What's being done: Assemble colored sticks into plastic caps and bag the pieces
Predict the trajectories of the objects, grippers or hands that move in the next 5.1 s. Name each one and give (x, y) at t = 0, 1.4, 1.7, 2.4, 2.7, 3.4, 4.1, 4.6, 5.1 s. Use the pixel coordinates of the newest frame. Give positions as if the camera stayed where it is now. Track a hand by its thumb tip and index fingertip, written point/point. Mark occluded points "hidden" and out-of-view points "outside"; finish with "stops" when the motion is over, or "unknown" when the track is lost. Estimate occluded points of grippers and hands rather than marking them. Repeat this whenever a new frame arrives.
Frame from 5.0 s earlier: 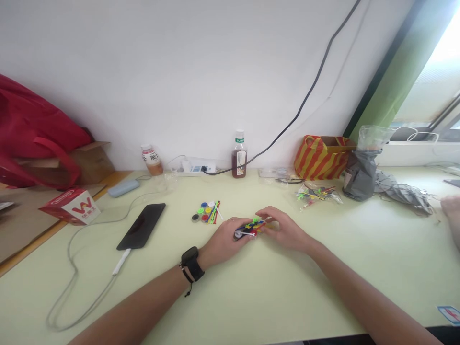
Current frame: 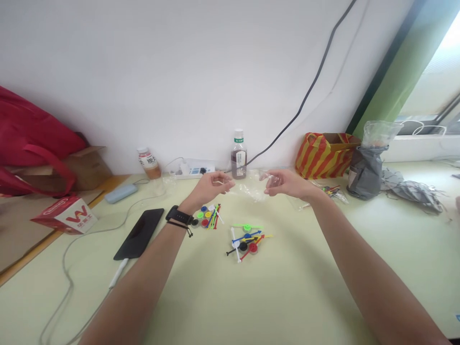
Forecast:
clear plastic zip bag: (249, 187) (246, 191) (242, 192) (233, 201) (231, 205) (224, 191) (238, 191) (247, 194) (248, 196)
green cap with stick: (247, 228) (247, 228) (247, 228) (247, 228) (247, 228) (247, 226) (262, 184) (251, 190) (235, 205)
left hand: (233, 182)/(230, 183) (232, 180)/(241, 179) (230, 173)/(246, 181) (238, 194)/(250, 191) unknown
right hand: (265, 194)/(261, 184) (271, 181)/(254, 178) (285, 185)/(245, 180) (262, 232)/(233, 213) (258, 231)/(234, 217) (253, 234)/(256, 229) (265, 181)/(265, 186) (258, 181)/(255, 182) (255, 182)/(260, 187)

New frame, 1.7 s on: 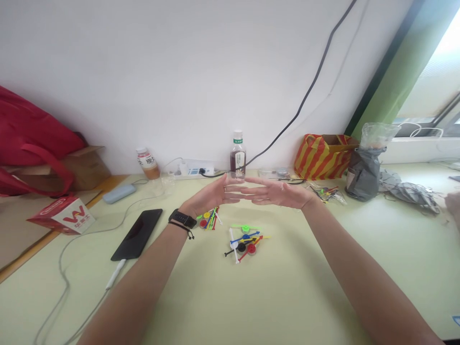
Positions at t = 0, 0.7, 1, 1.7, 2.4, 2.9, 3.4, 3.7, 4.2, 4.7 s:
clear plastic zip bag: (241, 194) (232, 202) (230, 206) (223, 192) (238, 192) (246, 195) (247, 197) (244, 197) (245, 187) (227, 182)
green cap with stick: (245, 228) (245, 228) (245, 228) (246, 227) (261, 185) (250, 191) (234, 206) (233, 204) (232, 196) (217, 190)
left hand: (229, 174)/(245, 182) (237, 195)/(249, 192) unknown
right hand: (284, 186)/(245, 181) (260, 233)/(232, 214) (256, 232)/(233, 218) (252, 235)/(255, 230) (264, 183)/(265, 187) (257, 182)/(255, 183) (254, 183)/(259, 188) (256, 193)/(253, 186) (259, 172)/(258, 166) (257, 196)/(257, 199)

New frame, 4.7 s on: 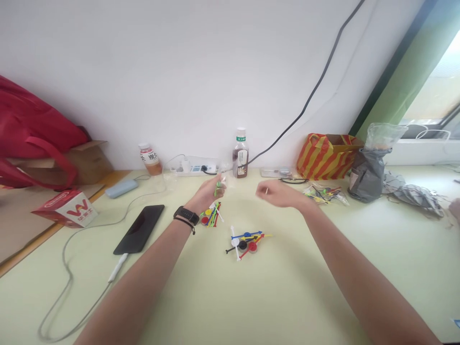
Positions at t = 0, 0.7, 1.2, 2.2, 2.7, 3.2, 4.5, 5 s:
clear plastic zip bag: (229, 179) (238, 178) (250, 178) (252, 181) (246, 178) (246, 181) (252, 181) (241, 177)
green cap with stick: (219, 187) (228, 184) (234, 186) (235, 183) (231, 182) (232, 184) (237, 185) (230, 185)
blue cap with stick: (247, 235) (243, 213) (267, 166) (254, 190) (251, 188) (251, 191) (256, 191) (249, 177)
white cap with stick: (235, 241) (235, 241) (235, 241) (235, 241) (234, 232) (232, 223) (260, 186) hidden
left hand: (228, 175)/(227, 182) (238, 190)/(236, 186) (245, 192)/(241, 190) (246, 189)/(243, 185) (242, 187)/(240, 183) (242, 190)/(241, 186) (248, 191)/(246, 186) (238, 177)/(236, 176)
right hand: (259, 194)/(259, 197) (244, 207)/(243, 212) (278, 158)/(277, 159) (269, 166)/(273, 171) (228, 235)/(222, 227) (227, 231)/(219, 229) (265, 163)/(263, 171) (267, 253)/(260, 240)

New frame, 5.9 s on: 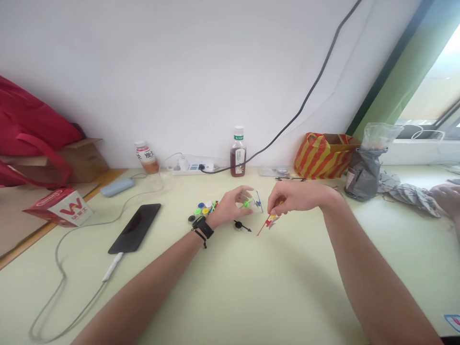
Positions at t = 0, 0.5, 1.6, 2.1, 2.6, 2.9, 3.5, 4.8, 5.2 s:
clear plastic zip bag: (253, 199) (255, 199) (252, 204) (249, 202) (243, 195) (255, 194) (247, 188) (248, 196) (250, 200)
green cap with stick: (247, 204) (248, 205) (245, 210) (242, 209) (236, 201) (247, 198) (235, 196) (240, 200) (243, 204)
blue cap with stick: (258, 203) (257, 209) (255, 211) (252, 209) (245, 203) (260, 204) hidden hidden hidden
yellow cap with stick: (272, 218) (271, 178) (255, 196) (250, 194) (236, 196) (248, 196) (238, 192) (243, 200) (245, 202)
red cap with stick: (268, 222) (262, 179) (256, 204) (255, 206) (250, 199) (256, 195) (243, 196) hidden (252, 207)
black cap with stick: (239, 225) (239, 225) (239, 225) (239, 225) (239, 225) (239, 225) (239, 225) (254, 193) (257, 204)
left hand: (256, 214)/(255, 193) (260, 212)/(259, 202) (251, 200)/(251, 197) (248, 194)/(250, 196) (238, 182)/(237, 184) (238, 175)/(236, 155) (248, 203)/(245, 199) (255, 208)/(252, 199) (259, 215)/(255, 211)
right hand: (276, 215)/(276, 219) (274, 175)/(275, 180) (261, 189)/(260, 192) (257, 184)/(256, 184) (254, 183)/(253, 186) (261, 182)/(259, 187) (258, 174)/(260, 175) (255, 181)/(248, 178) (253, 183)/(255, 173)

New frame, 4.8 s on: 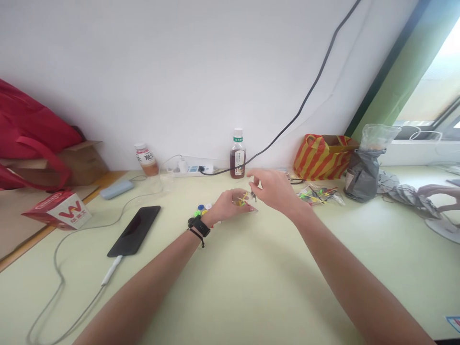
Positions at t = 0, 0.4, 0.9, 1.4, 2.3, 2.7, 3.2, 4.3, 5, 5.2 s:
clear plastic zip bag: (248, 197) (250, 202) (244, 236) (243, 238) (240, 242) (242, 239) (245, 242) (244, 244) (245, 239) (245, 240)
green cap with stick: (240, 202) (243, 206) (234, 248) (234, 252) (229, 244) (231, 244) (234, 248) (233, 251) (234, 247) (234, 245)
yellow cap with stick: (243, 201) (245, 204) hidden hidden hidden hidden (239, 250) (238, 253) (240, 248) (239, 247)
red cap with stick: hidden (252, 209) (246, 243) (246, 246) (240, 240) (242, 241) (244, 243) (244, 245) (245, 242) (245, 240)
black cap with stick: (254, 195) (257, 206) (254, 242) (253, 245) (250, 241) (251, 243) (254, 243) (253, 247) (254, 242) (254, 240)
left hand: (256, 210)/(252, 201) (259, 217)/(255, 213) (255, 230)/(254, 234) (255, 236)/(254, 232) (245, 224)/(242, 218) (233, 211)/(233, 205) (235, 213)/(234, 210) (237, 218)/(237, 213) (235, 218)/(236, 214) (236, 217)/(236, 210)
right hand: (256, 183)/(248, 180) (253, 185)/(255, 175) (257, 213)/(260, 194) (257, 212)/(255, 208) (250, 221)/(250, 215) (255, 210)/(251, 207) (253, 214)/(254, 208) (249, 215)/(250, 217) (255, 215)/(252, 214) (253, 215)/(251, 208)

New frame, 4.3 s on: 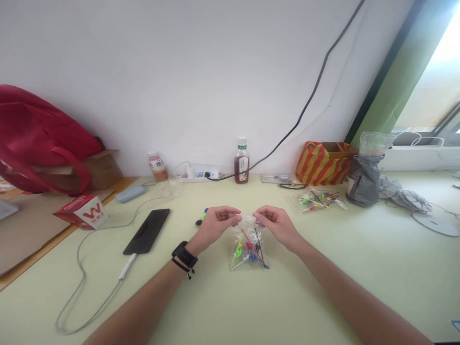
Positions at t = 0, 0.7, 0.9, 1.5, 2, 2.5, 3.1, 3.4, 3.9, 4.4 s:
clear plastic zip bag: (249, 244) (250, 240) (250, 240) (250, 241) (248, 235) (247, 237) (248, 242) (249, 247) (250, 245) (300, 194)
green cap with stick: (239, 250) (240, 247) (239, 245) (241, 245) (239, 238) (239, 238) (240, 242) (240, 246) (242, 245) hidden
blue cap with stick: (253, 257) (255, 252) (254, 251) (255, 249) (251, 243) (252, 245) (252, 250) (253, 255) (255, 254) hidden
yellow cap with stick: (244, 252) (245, 248) (245, 247) (245, 246) (243, 239) (244, 241) (245, 247) hidden hidden hidden
red cap with stick: (249, 245) (250, 242) (250, 240) (251, 239) (248, 233) (248, 234) (249, 239) (251, 244) (253, 243) hidden
black cap with stick: (257, 246) (259, 242) (258, 240) (259, 239) (256, 234) (256, 235) (256, 240) (258, 245) (261, 245) hidden
left hand: (242, 219)/(242, 215) (240, 219)/(241, 216) (241, 219)/(241, 212) (242, 220)/(242, 216) (240, 218)/(240, 216) (242, 219)/(241, 218) (246, 224)/(247, 220) (250, 228)/(251, 232) (244, 225)/(240, 229) (222, 208)/(218, 199)
right hand: (254, 216)/(254, 219) (259, 216)/(257, 216) (257, 216)/(256, 210) (259, 217)/(257, 215) (259, 215)/(256, 214) (256, 217)/(254, 216) (253, 225)/(251, 226) (251, 228)/(251, 233) (256, 227)/(258, 233) (274, 207)/(274, 206)

